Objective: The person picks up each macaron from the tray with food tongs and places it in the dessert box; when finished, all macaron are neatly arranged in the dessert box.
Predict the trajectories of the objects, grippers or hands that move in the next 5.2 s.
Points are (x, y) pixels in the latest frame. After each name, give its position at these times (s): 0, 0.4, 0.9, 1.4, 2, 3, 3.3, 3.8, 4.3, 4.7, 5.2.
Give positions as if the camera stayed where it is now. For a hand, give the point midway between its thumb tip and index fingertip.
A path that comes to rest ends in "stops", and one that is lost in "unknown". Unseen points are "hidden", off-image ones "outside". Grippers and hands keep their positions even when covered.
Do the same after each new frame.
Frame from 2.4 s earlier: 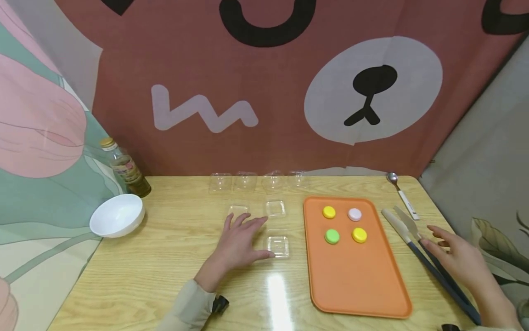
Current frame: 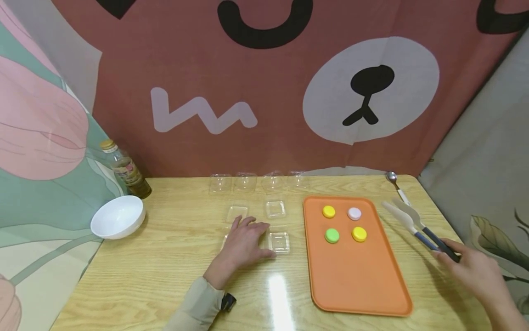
blue and white food tongs: (428, 238) (410, 235) (390, 232) (378, 231) (374, 231) (373, 231) (373, 229) (370, 226) (362, 229) (357, 233) (347, 238)
yellow macaron: (329, 211) (329, 211) (329, 211) (329, 211) (329, 211) (329, 212) (329, 209) (325, 206) (315, 209) (308, 215) (298, 222)
right hand: (442, 244) (422, 242) (401, 239) (390, 239) (384, 238) (384, 238) (384, 235) (383, 231) (372, 234) (369, 238) (361, 242)

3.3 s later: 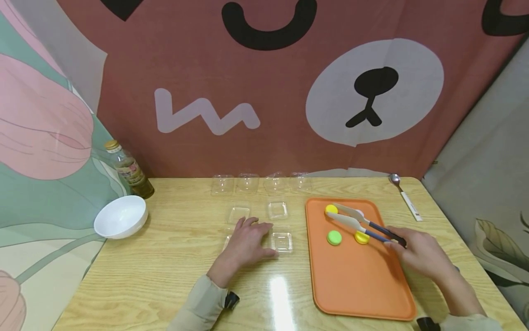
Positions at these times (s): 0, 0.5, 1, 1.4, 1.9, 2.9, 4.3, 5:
blue and white food tongs: (376, 232) (373, 229) (365, 231) (360, 236) (350, 240) (332, 245) (329, 244) (337, 242)
yellow macaron: (331, 211) (328, 208) (317, 211) (311, 216) (300, 223) (283, 236) stops
right hand: (387, 238) (386, 234) (375, 236) (372, 240) (363, 244) (341, 249) (339, 247) (348, 245)

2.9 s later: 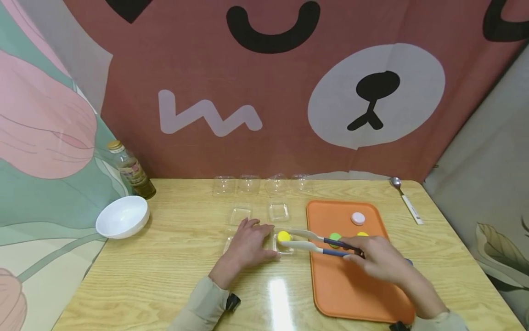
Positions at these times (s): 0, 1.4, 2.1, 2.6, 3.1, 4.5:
blue and white food tongs: (333, 247) (330, 246) (338, 244) (353, 235) (363, 230) (408, 238)
left hand: (279, 241) (279, 242) (280, 242) (280, 240) (278, 238) (232, 242)
right hand: (343, 251) (340, 249) (349, 248) (365, 239) (373, 236) (419, 244)

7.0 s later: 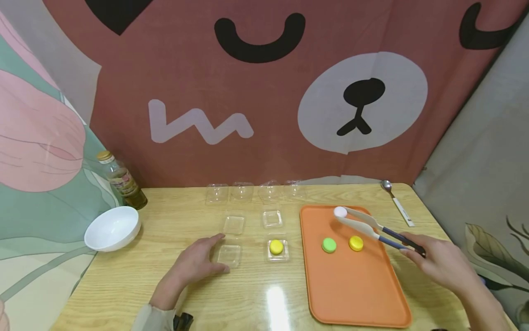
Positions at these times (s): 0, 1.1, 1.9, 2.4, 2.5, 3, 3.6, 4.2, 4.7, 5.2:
blue and white food tongs: (390, 238) (335, 236) (289, 246) (275, 246) (274, 246) (274, 248) (275, 249) (300, 240) (333, 239) (360, 245)
pale purple macaron: (341, 212) (282, 221) (238, 245) (227, 251) (226, 251) (227, 251) (230, 253) stops
left hand: (228, 252) (228, 252) (228, 252) (228, 252) (228, 252) (228, 252) (228, 252) (226, 251) (240, 222) (257, 212)
right hand: (402, 243) (345, 240) (299, 247) (283, 246) (281, 247) (280, 249) (283, 250) (308, 242) (342, 242) (370, 250)

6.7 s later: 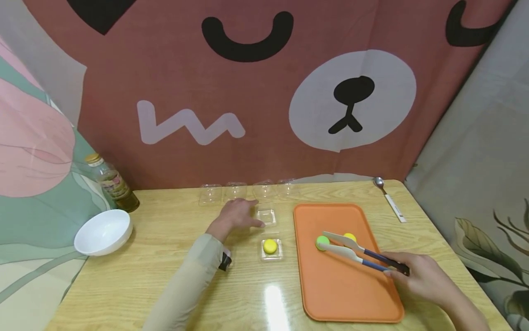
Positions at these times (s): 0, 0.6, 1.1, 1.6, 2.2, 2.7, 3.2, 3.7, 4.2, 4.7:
blue and white food tongs: (373, 261) (374, 264) (372, 259) (358, 235) (342, 213) (332, 209) (319, 213) (310, 215) (308, 220) (307, 220)
green macaron: (322, 243) (322, 242) (321, 238) (309, 213) (294, 192) (287, 190) (274, 198) (267, 204) (266, 212) (266, 213)
right hand: (383, 266) (384, 268) (382, 263) (370, 238) (351, 217) (341, 212) (328, 215) (319, 217) (317, 221) (316, 221)

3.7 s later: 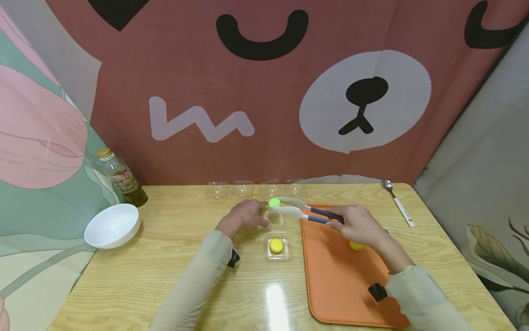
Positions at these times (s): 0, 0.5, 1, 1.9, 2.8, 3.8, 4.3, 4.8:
blue and white food tongs: (318, 216) (316, 221) (315, 221) (317, 221) (340, 223) (396, 248) (414, 266) (413, 273)
green macaron: (274, 203) (274, 212) (273, 213) (275, 217) stops
left hand: (272, 214) (272, 215) (272, 214) (272, 214) (272, 214) (242, 205) (230, 213) (229, 215)
right hand: (327, 219) (325, 222) (324, 222) (326, 223) (350, 226) (408, 253) (429, 269) (424, 275)

